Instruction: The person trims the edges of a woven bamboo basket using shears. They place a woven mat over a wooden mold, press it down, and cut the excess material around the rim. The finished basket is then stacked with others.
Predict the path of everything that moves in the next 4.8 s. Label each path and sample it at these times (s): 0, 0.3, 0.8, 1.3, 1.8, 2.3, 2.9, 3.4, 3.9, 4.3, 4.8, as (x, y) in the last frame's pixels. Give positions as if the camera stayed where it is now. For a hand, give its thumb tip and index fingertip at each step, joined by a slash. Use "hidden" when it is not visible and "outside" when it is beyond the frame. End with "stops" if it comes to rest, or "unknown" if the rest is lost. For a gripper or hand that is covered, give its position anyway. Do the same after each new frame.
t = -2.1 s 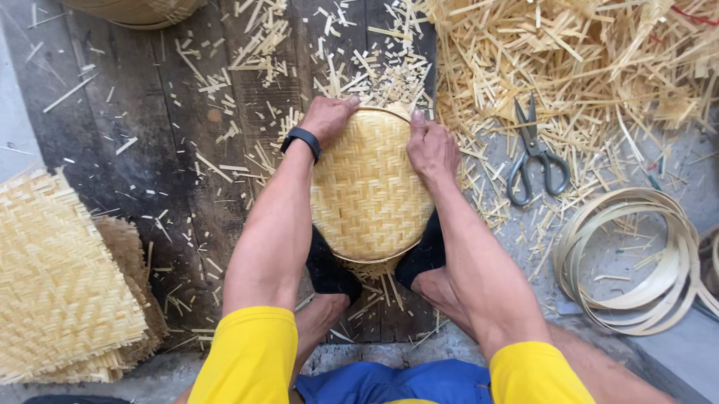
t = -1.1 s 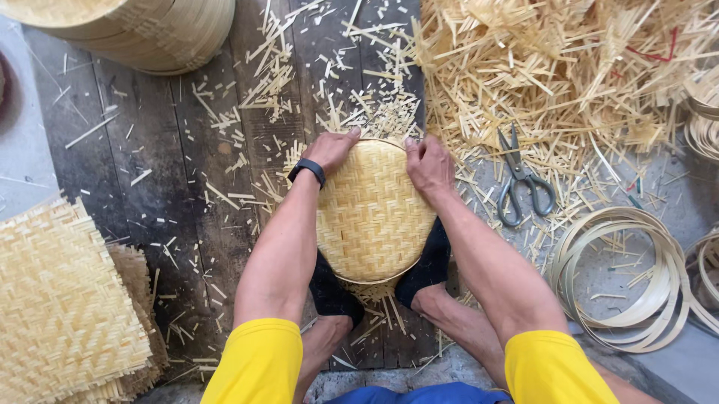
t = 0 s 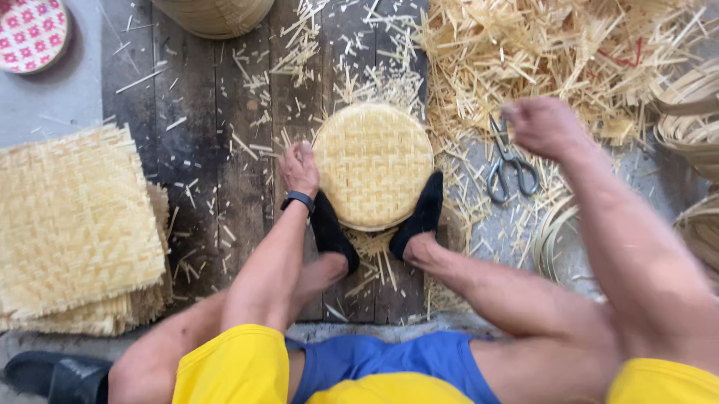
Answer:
round woven bamboo basket: (372, 166) (372, 166) (393, 192) (411, 189) (407, 193) (403, 198) (399, 171) (398, 173) (398, 176) (397, 179) (398, 184)
round wooden mold: hidden hidden hidden (411, 186) (407, 191) (404, 195) (399, 170) (398, 171) (398, 175) (397, 179) (398, 183)
large metal shears: (507, 159) (507, 159) (507, 159) (507, 159) (507, 159) (507, 159) (511, 216) (469, 183) (483, 188) (467, 181) (463, 175)
left hand: (304, 141)/(297, 144) (304, 153)/(298, 155) (317, 170)/(326, 170) (337, 157)/(345, 156) (379, 198)/(352, 161) (406, 188)/(372, 160) (433, 195)/(433, 157) (430, 199)/(434, 157) (415, 215)/(438, 178) (404, 221)/(435, 190) (397, 228)/(430, 198)
right hand: (498, 109)/(511, 130) (537, 188)/(541, 184) (475, 174)/(452, 173) (487, 175)/(469, 174) (416, 183)/(430, 141) (500, 182)/(513, 170) (498, 240)/(508, 238) (470, 195)/(487, 199) (485, 191)/(499, 196) (473, 183)/(490, 184) (484, 188)/(490, 181)

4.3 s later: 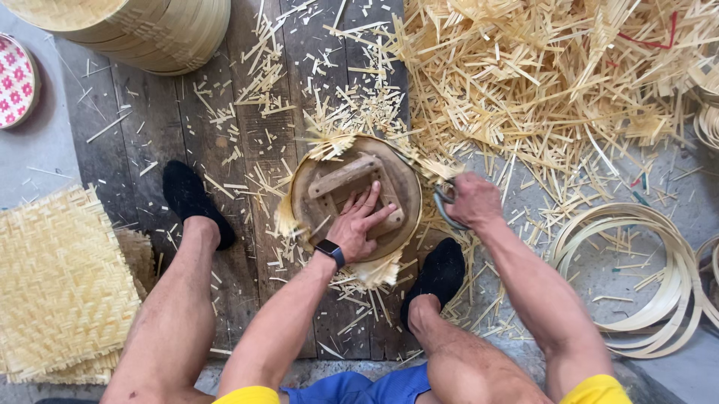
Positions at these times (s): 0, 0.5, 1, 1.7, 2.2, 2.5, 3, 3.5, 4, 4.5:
round woven bamboo basket: (356, 200) (358, 205) (359, 206) (361, 213) (359, 213) stops
round wooden mold: (356, 199) (357, 203) (359, 206) (361, 212) (358, 213) (355, 214) stops
left hand: (370, 241)/(396, 207) (363, 249)/(391, 216) (394, 241)/(377, 198) (377, 261)/(383, 214) (395, 223)/(353, 187) (392, 228)/(360, 185) (383, 246)/(374, 195) (370, 254)/(381, 208) (365, 252)/(369, 207) (396, 238)/(360, 196)

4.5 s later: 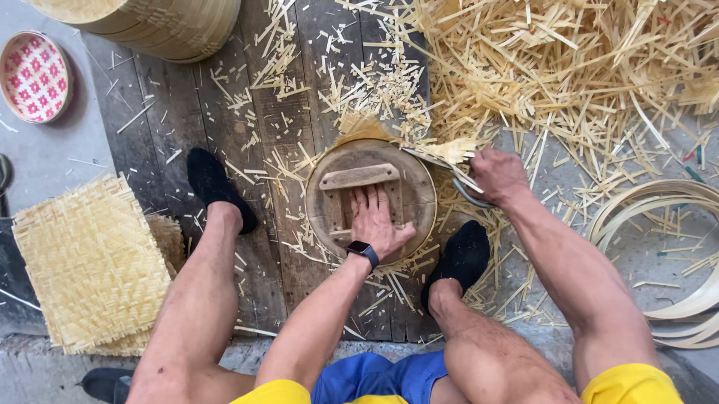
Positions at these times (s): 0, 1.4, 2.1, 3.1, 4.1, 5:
round woven bamboo basket: (372, 203) (369, 204) (370, 205) (379, 203) (382, 192) (382, 172)
round wooden mold: (370, 203) (368, 203) (369, 205) (374, 207) (382, 194) (381, 171)
large metal shears: (458, 175) (453, 174) (500, 121) (535, 139) stops
left hand: (413, 224)/(376, 181) (369, 252)/(391, 208) (360, 256)/(388, 218) (413, 153)/(410, 147) (319, 185)/(312, 181) (375, 236)/(371, 237)
right hand: (475, 163)/(483, 164) (460, 171)/(478, 165) (500, 134)/(509, 141) (435, 193)/(440, 199) (443, 188)/(446, 184) (440, 198)/(444, 196)

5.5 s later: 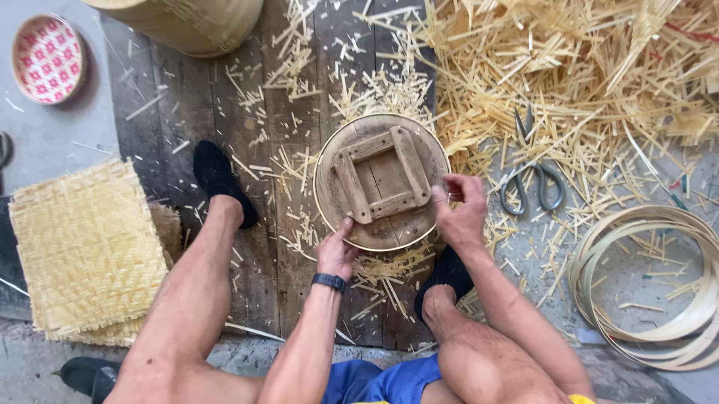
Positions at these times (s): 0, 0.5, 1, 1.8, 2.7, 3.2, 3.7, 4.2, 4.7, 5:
round woven bamboo basket: (382, 182) (388, 159) (297, 135) (370, 180) outside outside outside outside hidden hidden
round wooden mold: (382, 180) (405, 178) (414, 197) hidden (360, 174) stops
square woven bamboo mat: (88, 247) (88, 247) (88, 247) (88, 247) (88, 247) (88, 247) (88, 247) (88, 247) (103, 249) (87, 266)
left hand: (348, 218)/(345, 222) (358, 216)/(342, 176) (202, 136)/(235, 136) (448, 211)/(427, 173) outside outside (140, 1)/outside (174, 153)/(120, 122) (131, 249)/(142, 256) (74, 273)/(73, 271)
right hand: (432, 193)/(442, 183) (413, 179)/(402, 162) (448, 196)/(429, 179) (444, 221)/(447, 224) (451, 224)/(451, 223) (450, 219)/(451, 217) (451, 219)/(452, 216) (451, 212)/(452, 209) (450, 193)/(451, 207) (433, 209)/(432, 217)

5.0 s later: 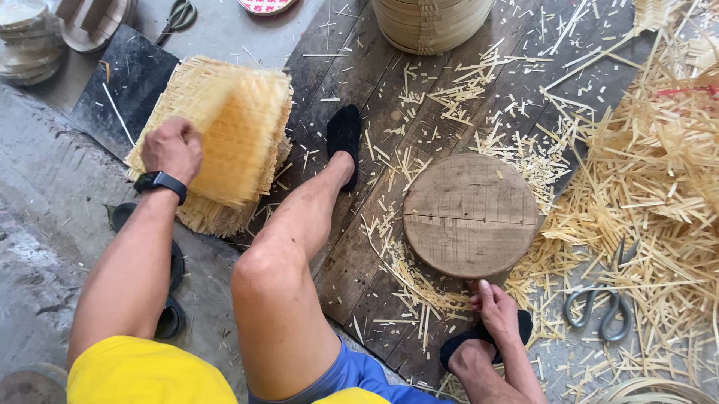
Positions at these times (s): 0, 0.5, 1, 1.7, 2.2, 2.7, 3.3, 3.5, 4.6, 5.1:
square woven bamboo mat: (213, 132) (463, 221) (461, 232) (492, 248) (464, 225) (452, 216) (441, 211) (441, 210) (459, 233) (459, 233)
thin bamboo hoop: hidden hidden hidden hidden hidden hidden outside outside (631, 274) (566, 334)
left hand: (198, 130)/(197, 128) (412, 259)/(429, 254) (402, 209)/(387, 191) (449, 272)/(451, 267) (408, 204)/(401, 193) (405, 201)/(400, 190) (395, 196)/(376, 163) (396, 196)/(377, 164) (533, 164)/(544, 190) (524, 233)/(510, 260)
right hand: (482, 285)/(473, 291) (540, 287)/(513, 275) (507, 266)/(513, 273) (445, 261)/(460, 235) (445, 261)/(461, 233) outside outside outside outside (590, 270)/(633, 281)

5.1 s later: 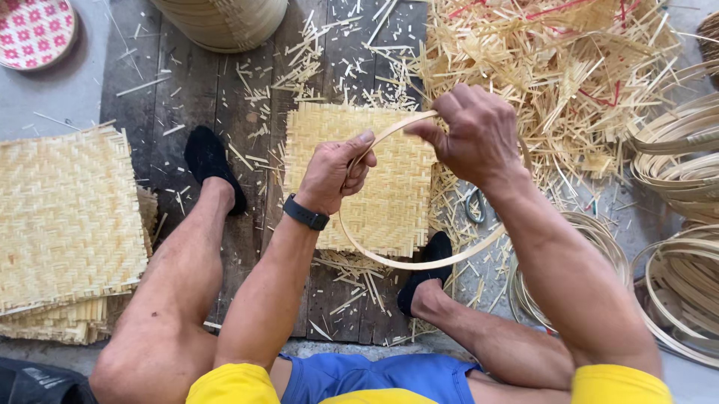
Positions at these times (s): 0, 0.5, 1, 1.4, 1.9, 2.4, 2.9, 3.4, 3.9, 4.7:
thin bamboo hoop: (433, 189) (429, 171) (384, 136) (382, 148) (351, 156) (344, 166) (349, 168) (346, 173) (344, 167) (350, 164)
left hand: (363, 134)/(368, 161) (342, 132)/(347, 161) (281, 123)/(305, 136) (282, 130)/(291, 154) (284, 155)/(279, 145) (283, 176)/(277, 169) (288, 179)/(281, 172) (287, 182)/(281, 175) (296, 157)/(286, 141) (336, 110)/(336, 106)
right hand: (416, 131)/(449, 121) (467, 93)/(475, 122) (489, 124)/(459, 132) (485, 122)/(474, 152) (413, 160)/(416, 152) (404, 170)/(409, 163) (407, 170)/(412, 164) (404, 175)/(409, 169) (361, 196)/(374, 154) (318, 234)/(319, 195)

